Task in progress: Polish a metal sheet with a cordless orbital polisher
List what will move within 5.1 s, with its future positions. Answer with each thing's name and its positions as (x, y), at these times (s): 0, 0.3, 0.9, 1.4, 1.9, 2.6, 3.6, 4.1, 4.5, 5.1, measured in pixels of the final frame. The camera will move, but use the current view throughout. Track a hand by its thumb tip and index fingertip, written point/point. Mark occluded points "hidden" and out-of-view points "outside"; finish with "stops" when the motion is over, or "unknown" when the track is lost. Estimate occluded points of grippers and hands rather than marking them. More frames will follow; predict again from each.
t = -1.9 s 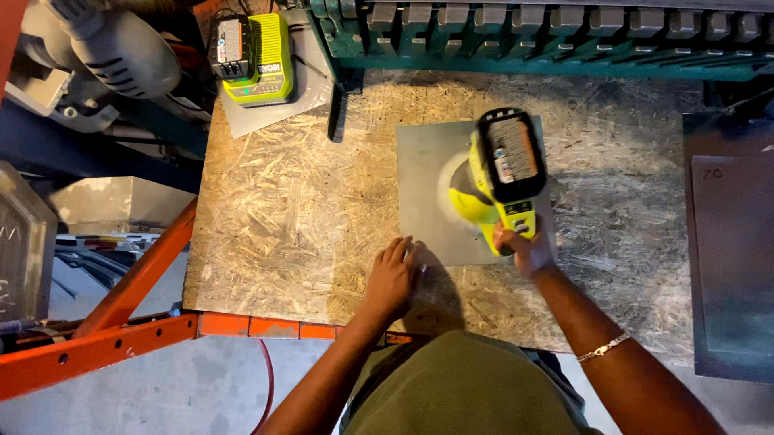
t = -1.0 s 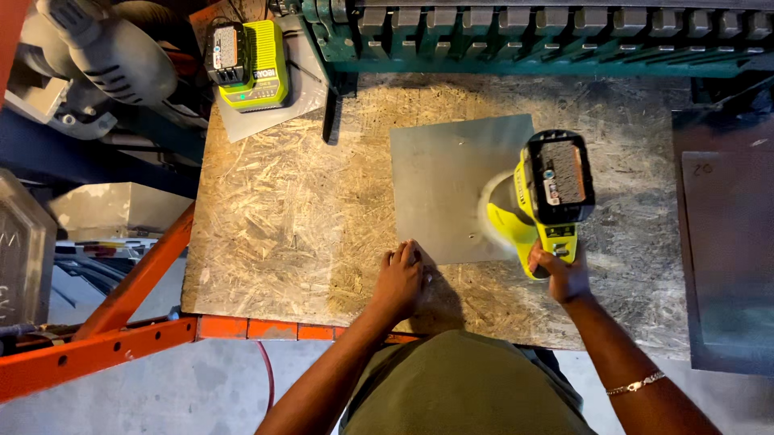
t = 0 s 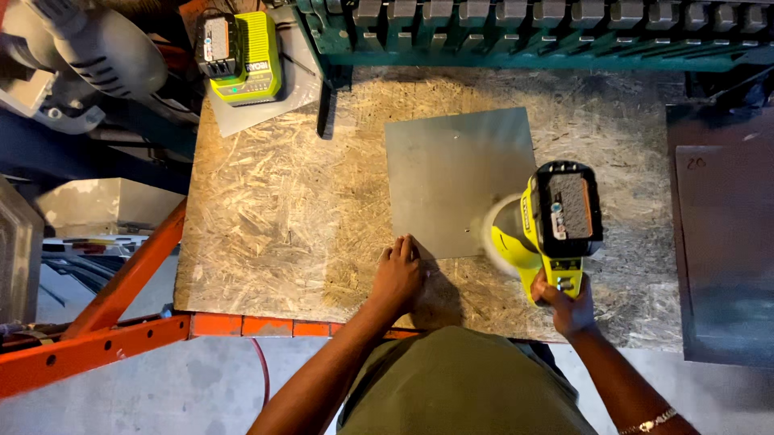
lime-green cordless orbital polisher: (548, 230) (561, 203) (537, 136) (554, 170) (564, 202) (535, 154) (535, 133) (561, 182) (550, 233) (522, 226)
square grey metal sheet with two small holes: (462, 182) (463, 182) (464, 182) (459, 178) (468, 199) (469, 205) stops
left hand: (426, 275)/(415, 257) (427, 278)/(417, 261) (426, 276)/(417, 260) (455, 233)/(430, 197) (452, 255)/(434, 212) stops
right hand: (535, 283)/(538, 288) (539, 245)/(543, 261) (515, 177)/(519, 196) (532, 212)/(530, 229) (543, 247)/(545, 267) (514, 194)/(520, 217) (521, 166)/(525, 187) (544, 221)/(543, 241) (549, 272)/(562, 281) (509, 278)/(520, 290)

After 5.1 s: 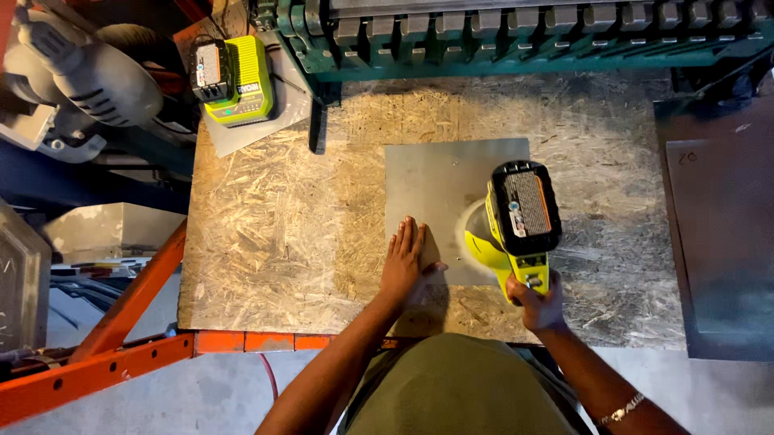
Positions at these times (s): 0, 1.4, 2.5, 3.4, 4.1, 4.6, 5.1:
lime-green cordless orbital polisher: (512, 230) (421, 193) (404, 183) (406, 191) (415, 142) (404, 156) (423, 128)
left hand: (443, 266)/(423, 223) (407, 241)/(417, 228) (418, 217)/(414, 199) (426, 245)/(412, 223) (433, 188)/(424, 189) (427, 202)/(415, 203) (444, 175)/(430, 179)
right hand: (502, 283)/(514, 294) (415, 245)/(438, 233) (435, 255)/(439, 242) (488, 239)/(504, 207) (487, 259)/(497, 205) stops

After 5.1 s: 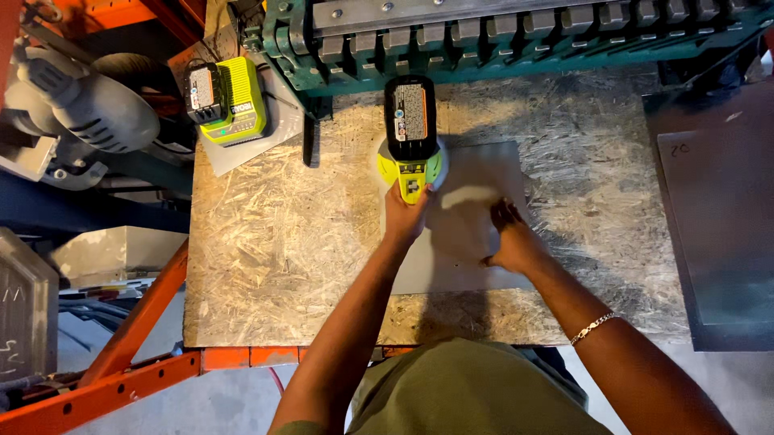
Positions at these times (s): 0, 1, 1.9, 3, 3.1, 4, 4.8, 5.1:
lime-green cordless orbital polisher: (411, 139) (420, 229) (400, 220) (424, 197) (411, 196) (413, 226) (392, 135) (403, 158)
square grey metal sheet with two small holes: (453, 217) (455, 218) (456, 206) stops
left hand: (434, 184)/(421, 188) (430, 283)/(417, 292) (411, 273)/(398, 280) (435, 248)/(423, 254) (423, 246)/(412, 253) (426, 278)/(416, 288) (413, 175)/(402, 182) (423, 203)/(410, 210)
right hand: (483, 268)/(493, 208) (481, 268)/(494, 207) (480, 252)/(493, 190) (478, 246)/(494, 187) (478, 244)/(494, 186) (478, 248)/(494, 188) (482, 249)/(491, 192) (483, 253)/(488, 195)

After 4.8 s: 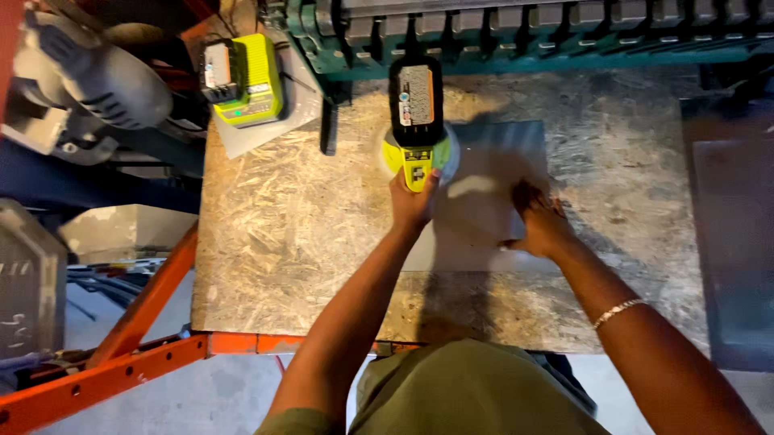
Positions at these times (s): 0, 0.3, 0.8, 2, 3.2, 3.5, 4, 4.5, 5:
lime-green cordless orbital polisher: (417, 126) (427, 151) (429, 149) (435, 149) (413, 162) (416, 186) (458, 153) (437, 145) (446, 175)
square grey metal sheet with two small holes: (472, 196) (473, 200) (478, 213) (478, 223) stops
left hand: (437, 170)/(425, 176) (445, 199)/(430, 205) (446, 198)/(435, 203) (449, 199)/(436, 205) (433, 210)/(421, 217) (436, 234)/(423, 241) (469, 204)/(453, 209) (454, 193)/(441, 201) (454, 228)/(439, 233)
right hand: (501, 249)/(513, 191) (501, 254)/(510, 194) (507, 269)/(513, 211) (509, 277)/(516, 220) (502, 275)/(514, 215) stops

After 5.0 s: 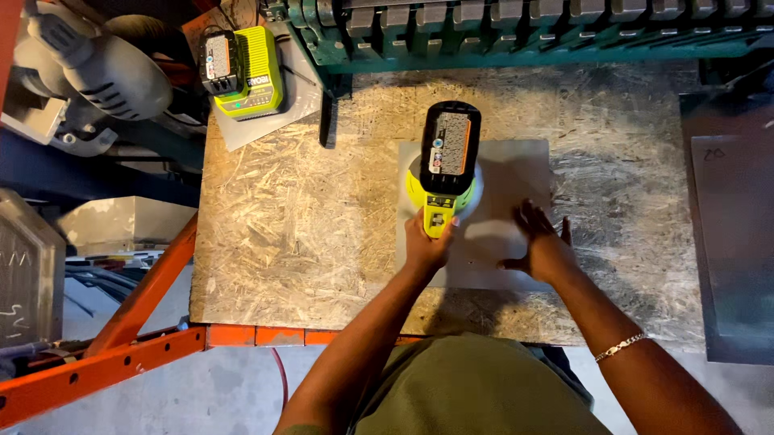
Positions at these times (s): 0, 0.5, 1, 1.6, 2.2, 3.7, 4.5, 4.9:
lime-green cordless orbital polisher: (446, 168) (416, 142) (411, 137) (428, 131) (435, 166) (430, 182) (432, 157) (436, 142)
left hand: (454, 221)/(439, 226) (440, 188)/(426, 196) (430, 182)/(420, 189) (447, 177)/(436, 184) (451, 214)/(437, 222) (426, 230)/(429, 241) (437, 202)/(434, 216) (440, 187)/(437, 201)

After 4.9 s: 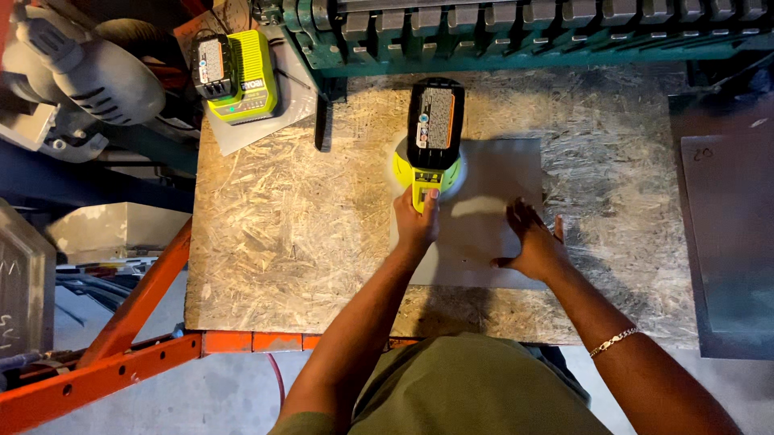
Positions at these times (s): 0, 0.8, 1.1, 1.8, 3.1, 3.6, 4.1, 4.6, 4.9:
lime-green cordless orbital polisher: (432, 144) (414, 136) (414, 156) (410, 196) (430, 244) (424, 183) (423, 131) (420, 150) (419, 188)
left hand: (437, 189)/(433, 203) (422, 178)/(420, 194) (422, 199)/(419, 215) (415, 242)/(414, 256) (430, 296)/(427, 302) (430, 233)/(426, 243) (431, 174)/(427, 192) (425, 195)/(425, 212) (423, 236)/(422, 249)

